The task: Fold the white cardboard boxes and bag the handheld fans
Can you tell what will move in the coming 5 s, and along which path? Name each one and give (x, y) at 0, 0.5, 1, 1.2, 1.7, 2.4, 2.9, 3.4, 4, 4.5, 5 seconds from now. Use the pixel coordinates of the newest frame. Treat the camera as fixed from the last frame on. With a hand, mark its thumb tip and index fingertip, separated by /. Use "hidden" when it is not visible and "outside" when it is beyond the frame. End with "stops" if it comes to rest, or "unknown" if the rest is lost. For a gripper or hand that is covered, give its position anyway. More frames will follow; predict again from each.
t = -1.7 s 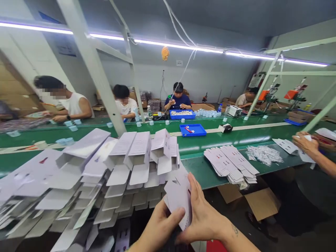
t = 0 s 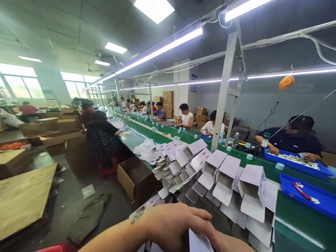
white cardboard box: (198, 242) (204, 220) (215, 227) (213, 230) (219, 251) (229, 247) (224, 245) (221, 251) (202, 231) (194, 224) (164, 202)
left hand: outside/(224, 248) (197, 218)/(208, 217) (195, 214)/(202, 202) (202, 216)/(207, 205) (210, 225)/(215, 216) (224, 242)/(224, 221) (221, 242)/(219, 220) (214, 231)/(212, 211) (193, 204)/(201, 209) (184, 247)/(189, 216) (142, 179)/(156, 184)
right hand: outside/(190, 212) (197, 242)/(211, 199) (215, 234)/(221, 213) (216, 235)/(214, 222) (201, 251)/(206, 232) outside/(232, 227) outside/(228, 226) outside/(225, 229) outside/(200, 233) (197, 229)/(186, 223) (180, 215)/(176, 206)

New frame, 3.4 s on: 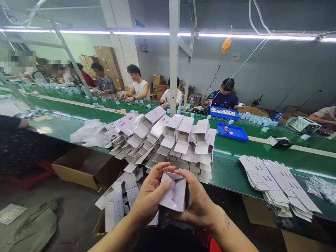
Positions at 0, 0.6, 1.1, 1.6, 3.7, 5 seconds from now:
white cardboard box: (174, 192) (164, 186) (162, 185) (130, 187) hidden (128, 118)
white cardboard box: hidden hidden hidden hidden (267, 165) (172, 191)
left hand: (171, 179)/(169, 165) (152, 168)/(162, 168) (148, 203)/(153, 178) (72, 171)/(105, 168) (246, 162)/(244, 156) (148, 194)/(170, 174)
right hand: (169, 215)/(179, 173) (158, 215)/(158, 187) (159, 184)/(150, 185) (142, 182)/(136, 177) (287, 175)/(283, 177) (170, 226)/(190, 171)

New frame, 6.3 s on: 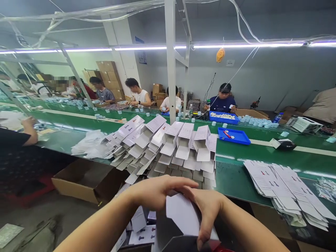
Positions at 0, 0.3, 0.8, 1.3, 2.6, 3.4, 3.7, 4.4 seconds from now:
white cardboard box: (181, 223) (179, 202) (184, 199) (181, 190) (187, 203) (187, 204) (185, 196) (122, 183)
left hand: (177, 213)/(197, 189) (172, 190)/(177, 193) (181, 195)/(178, 198) (181, 188)/(175, 173) (192, 197)/(187, 179) (187, 197)/(185, 170) (182, 173)/(176, 165) (95, 212)/(104, 177)
right hand: outside/(167, 194) (188, 246)/(182, 178) (189, 195)/(190, 177) (185, 200)/(189, 179) (182, 221)/(195, 183) (185, 221)/(192, 180) (185, 214)/(193, 173) (156, 178)/(161, 159)

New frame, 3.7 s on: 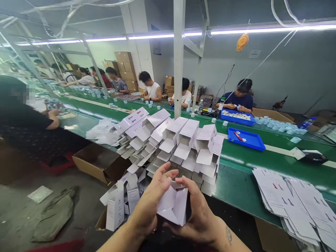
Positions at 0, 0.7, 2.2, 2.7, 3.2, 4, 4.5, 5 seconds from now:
white cardboard box: (174, 203) (116, 177) hidden hidden hidden (141, 118) stops
white cardboard box: hidden hidden hidden (274, 187) (277, 192) (187, 188) (166, 186) (152, 191)
left hand: (171, 179)/(170, 166) (76, 205)/(96, 168) unknown
right hand: (168, 227)/(182, 182) (144, 178)/(156, 157) (233, 198)/(231, 203) (280, 197)/(296, 202) (300, 214)/(307, 210) (177, 218)/(205, 169) (161, 208)/(178, 165) (150, 216)/(153, 174)

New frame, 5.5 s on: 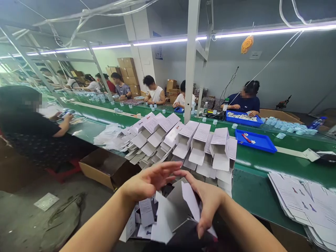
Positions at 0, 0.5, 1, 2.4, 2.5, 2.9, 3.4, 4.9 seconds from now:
white cardboard box: (178, 213) (183, 198) (185, 196) (187, 203) (187, 206) (185, 210) (185, 211) (206, 209)
left hand: (159, 196)/(177, 169) (179, 183)/(177, 195) (185, 195)/(181, 174) (189, 200)/(188, 178) (190, 203)/(186, 181) (187, 205)/(185, 185) (184, 187)/(183, 174) unknown
right hand: (198, 245)/(174, 182) (182, 220)/(189, 171) (194, 193)/(198, 173) (186, 224)/(195, 183) (186, 229)/(194, 186) (183, 232)/(190, 187) (184, 232)/(189, 187) (207, 241)/(213, 188)

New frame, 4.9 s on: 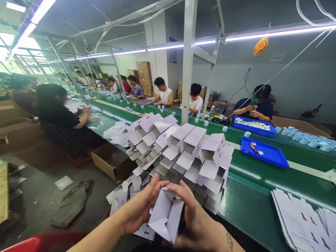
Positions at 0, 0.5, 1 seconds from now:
white cardboard box: (167, 213) (210, 227) (215, 243)
right hand: (163, 248)/(176, 193) outside/(222, 213) outside/(220, 225)

